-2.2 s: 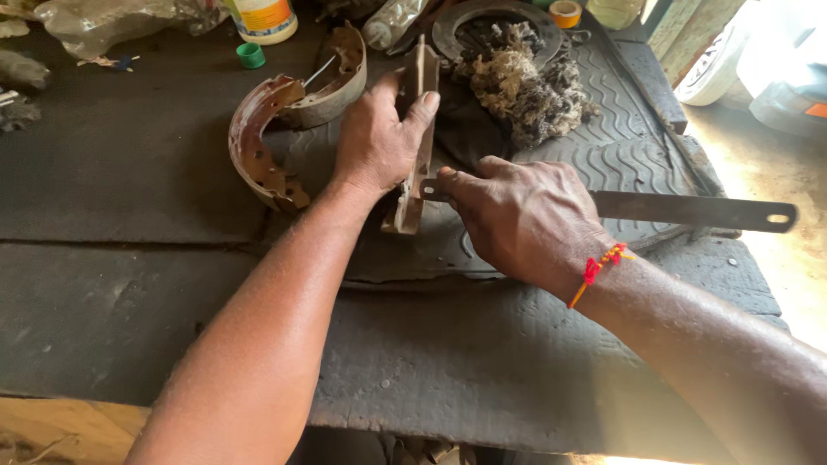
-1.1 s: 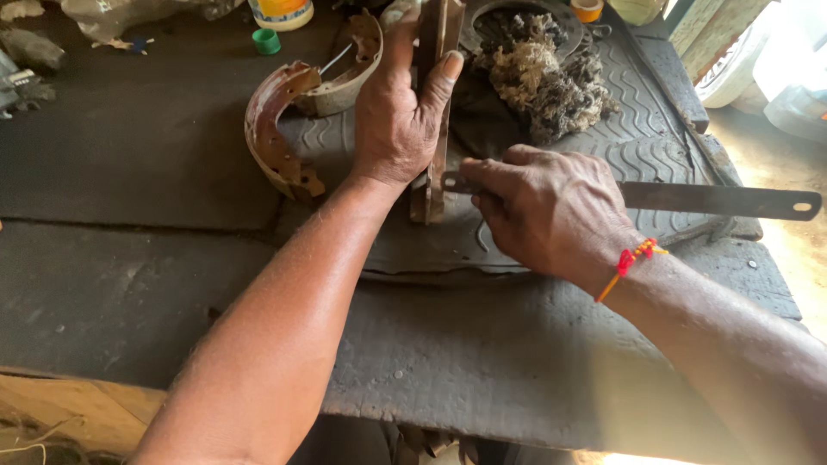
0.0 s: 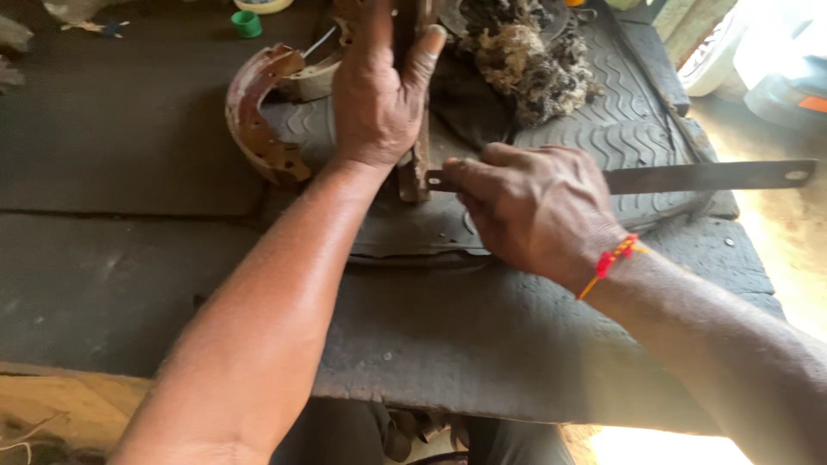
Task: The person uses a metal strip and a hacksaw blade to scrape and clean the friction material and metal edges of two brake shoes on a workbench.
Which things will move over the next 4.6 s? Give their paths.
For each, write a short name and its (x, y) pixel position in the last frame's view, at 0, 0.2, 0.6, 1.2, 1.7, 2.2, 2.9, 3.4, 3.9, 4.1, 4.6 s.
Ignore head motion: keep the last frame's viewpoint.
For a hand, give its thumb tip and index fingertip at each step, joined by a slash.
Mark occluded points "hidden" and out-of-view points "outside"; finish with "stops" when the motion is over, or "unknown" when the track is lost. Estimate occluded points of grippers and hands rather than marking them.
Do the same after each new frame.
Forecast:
rusty curved brake shoe: (421, 103) (430, 106) (429, 108) (430, 110) (434, 111) (439, 113) (442, 108) (429, 103) (394, 90) (399, 96) (393, 101)
wide metal hacksaw blade: (620, 181) (622, 188) (630, 197) (629, 208) (618, 196) (625, 204) (632, 199) (640, 200) (624, 244) (631, 250) (634, 263)
left hand: (447, 36)/outside (443, 35)/outside (449, 39)/outside (450, 39)/outside (453, 41)/outside (453, 48)/outside (449, 41)/outside (422, 30)/outside (352, 27)/(335, 13) (370, 34)/(350, 5) (351, 44)/(332, 27)
right hand: (470, 202)/(455, 176) (468, 208)/(450, 189) (474, 203)/(459, 177) (474, 224)/(463, 193) (454, 215)/(447, 198) (455, 216)/(450, 198) (454, 213)/(454, 194) (459, 199)/(459, 173) (468, 221)/(451, 184) (477, 220)/(455, 197) (478, 212)/(467, 193)

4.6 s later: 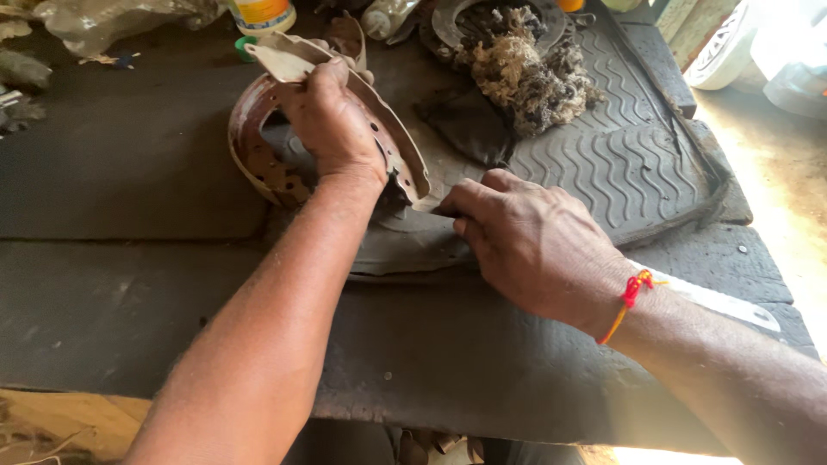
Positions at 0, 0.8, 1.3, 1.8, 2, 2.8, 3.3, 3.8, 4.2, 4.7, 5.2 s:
wide metal hacksaw blade: (627, 267) (440, 203) (460, 171) (620, 268) (632, 271) (635, 256) (614, 245) (629, 245) (617, 227) (623, 233) (618, 236)
left hand: (335, 65)/(316, 49) (346, 63)/(321, 38) (365, 53)/(342, 32) (370, 51)/(344, 27) (365, 58)/(329, 23) (369, 65)/(344, 32) (374, 52)/(352, 32) (364, 51)/(333, 19) (366, 56)/(317, 12) (364, 53)/(323, 8) (366, 53)/(338, 19)
right hand: (467, 224)/(456, 205) (461, 219)/(457, 206) (481, 183)/(491, 179) (458, 213)/(465, 210) (449, 222)/(453, 213) (478, 214)/(451, 182) (465, 201)/(421, 171) (462, 208)/(413, 174) (470, 202)/(430, 167) (462, 201)/(425, 172) (466, 204)/(421, 167)

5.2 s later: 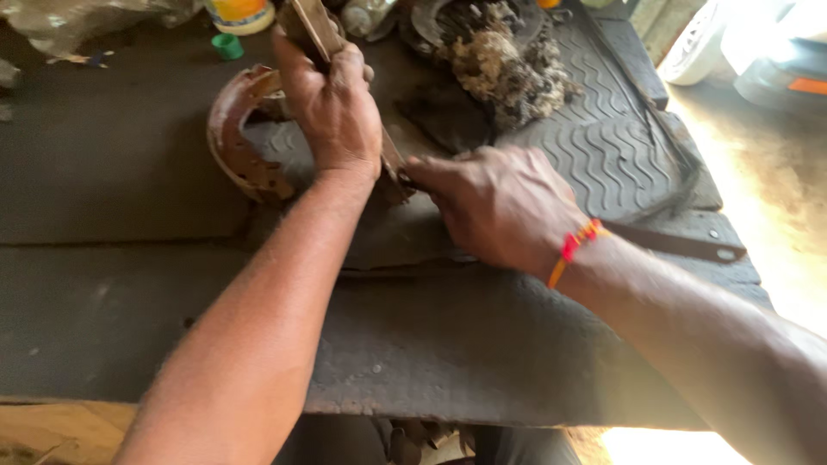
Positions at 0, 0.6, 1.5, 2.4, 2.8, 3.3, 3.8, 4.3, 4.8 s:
rusty curved brake shoe: (376, 114) (378, 116) (386, 116) (402, 113) (381, 82) (359, 99) (379, 119) (402, 155) (401, 160)
wide metal hacksaw blade: (602, 229) (609, 230) (658, 234) (583, 116) (672, 77) (688, 98) (578, 252) (512, 251) (512, 251)
black rag: (450, 119) (450, 119) (450, 119) (450, 119) (450, 119) (450, 119) (450, 119) (460, 132) (484, 118)
clump of dirty cotton waste: (512, 74) (512, 74) (512, 74) (512, 74) (512, 74) (512, 74) (512, 74) (512, 74) (458, 94)
left hand: (353, 49)/(324, 15) (351, 53)/(318, 14) (371, 43)/(344, 3) (408, 50)/(383, 9) (414, 54)/outside outside (342, 18)/(367, 33) (380, 52)/(409, 84) (377, 64)/(399, 88)
right hand: (454, 198)/(409, 162) (461, 194)/(423, 165) (468, 197)/(439, 177) (447, 172)/(426, 169) (513, 101)/(491, 93) (524, 119)/(499, 117) (418, 274)/(407, 254) (489, 161)/(485, 147) (500, 39)/(504, 40)

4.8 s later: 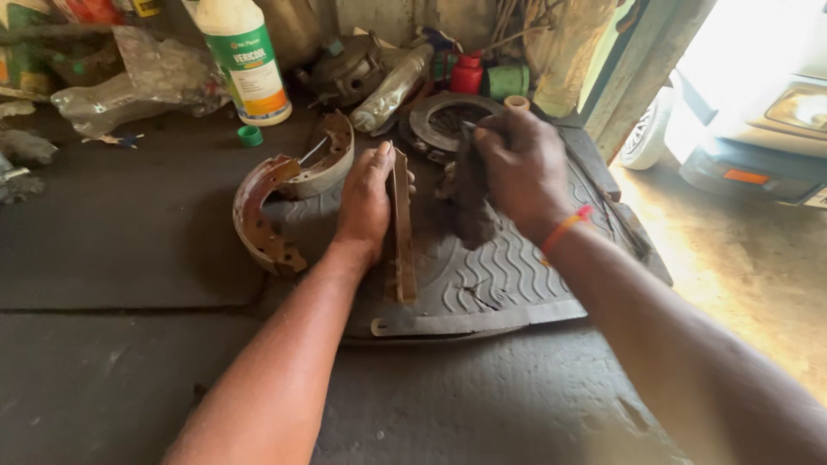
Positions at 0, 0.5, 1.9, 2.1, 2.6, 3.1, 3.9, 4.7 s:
black rag: (473, 196) (418, 195) (411, 202) (407, 203) (407, 193) (408, 199) (401, 213) (408, 211)
clump of dirty cotton waste: (452, 178) (491, 173) stops
left hand: (384, 148)/(401, 167) (392, 150)/(407, 162) (378, 142)/(395, 156) (373, 141)/(392, 158) (375, 142)/(392, 152) (388, 139)/(391, 160) (381, 140)/(387, 154) (391, 142)/(390, 142)
right hand: (485, 136)/(488, 135) (419, 185)/(411, 157) (411, 207)/(407, 190) (412, 213)/(410, 206) (409, 197)/(399, 173) (416, 204)/(408, 191) (409, 213)/(409, 205) (407, 218)/(402, 191)

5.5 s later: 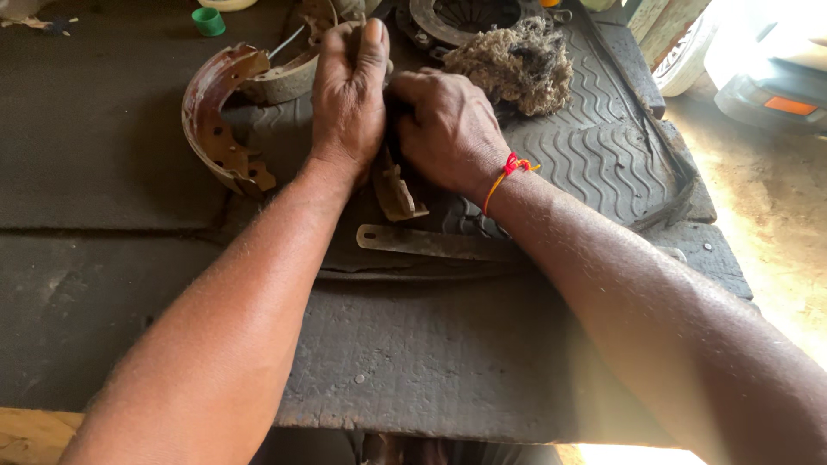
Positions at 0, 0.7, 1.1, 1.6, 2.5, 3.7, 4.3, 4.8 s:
rusty curved brake shoe: (388, 145) (376, 137) (392, 106) (379, 108) (368, 95) (358, 81) (339, 80) (388, 74)
black rag: (399, 111) (397, 110) (414, 89) (395, 112) (446, 111) (403, 163) (442, 183) (426, 156)
left hand: (372, 29)/(382, 36) (365, 10)/outside (380, 20)/outside (348, 19)/(351, 7) (344, 19)/outside (344, 7)/outside outside/(313, 9) (358, 29)/(373, 30)
right hand: (402, 117)/(390, 95) (390, 122)/(384, 87) (413, 93)/(402, 59) (400, 111)/(381, 90) (451, 58)/(438, 49) (406, 163)/(378, 144) (449, 168)/(429, 170) (431, 137)/(406, 121)

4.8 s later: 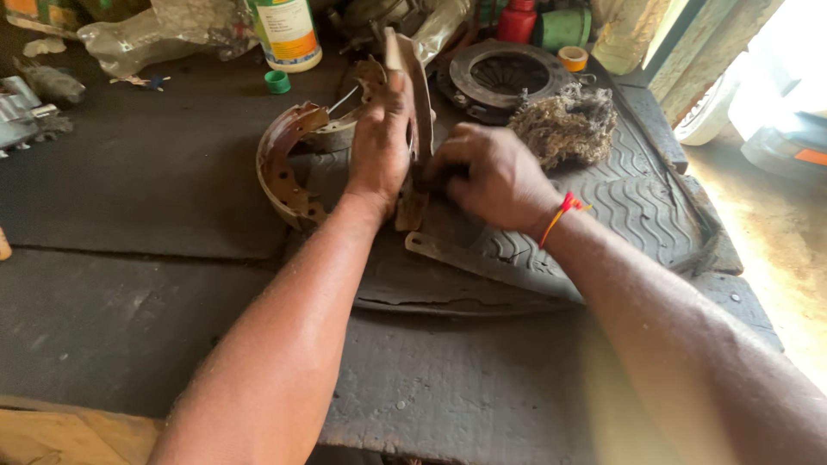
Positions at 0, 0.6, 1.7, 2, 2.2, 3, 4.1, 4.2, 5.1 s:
rusty curved brake shoe: (417, 123) (440, 164) (422, 175) (423, 173) (419, 169) (421, 205) (450, 230) (449, 230) (449, 217)
wide metal hacksaw blade: (532, 279) (537, 297) (448, 188) (444, 198) (432, 207) (510, 167) (589, 163) (595, 163) (597, 181)
black rag: (452, 200) (510, 143) stops
left hand: (394, 89)/(404, 85) (409, 100)/(434, 118) (390, 113)/(382, 106) (383, 113)/(386, 99) (381, 111)/(393, 104) (412, 130)/(421, 129) (434, 173)/(441, 162) (433, 168)/(438, 159) (428, 164)/(435, 152)
right hand: (455, 178)/(434, 164) (453, 289)/(457, 247) (464, 200)/(449, 173) (459, 203)/(445, 177) (455, 211)/(435, 190) (516, 169)/(513, 143) (488, 176)/(466, 163) (487, 192)/(466, 183) (492, 172)/(475, 157)

